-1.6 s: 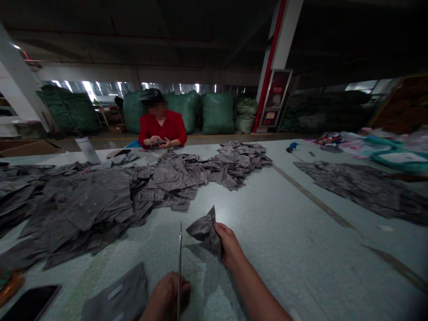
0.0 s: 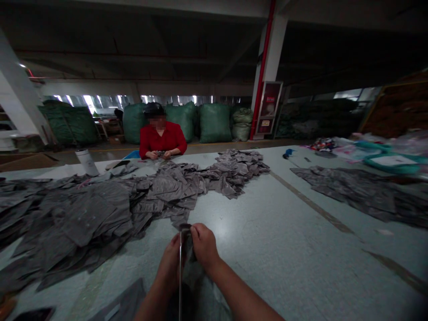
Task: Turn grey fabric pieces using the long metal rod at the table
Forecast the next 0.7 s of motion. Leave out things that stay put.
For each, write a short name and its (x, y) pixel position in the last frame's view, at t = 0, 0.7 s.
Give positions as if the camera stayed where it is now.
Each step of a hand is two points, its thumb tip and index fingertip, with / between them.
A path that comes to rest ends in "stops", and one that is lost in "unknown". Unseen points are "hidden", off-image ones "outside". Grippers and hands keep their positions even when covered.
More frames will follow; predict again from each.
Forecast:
grey fabric piece: (186, 237) (178, 227)
left hand: (188, 236)/(189, 232) (179, 231)/(177, 222)
right hand: (193, 228)/(187, 233) (188, 219)/(183, 225)

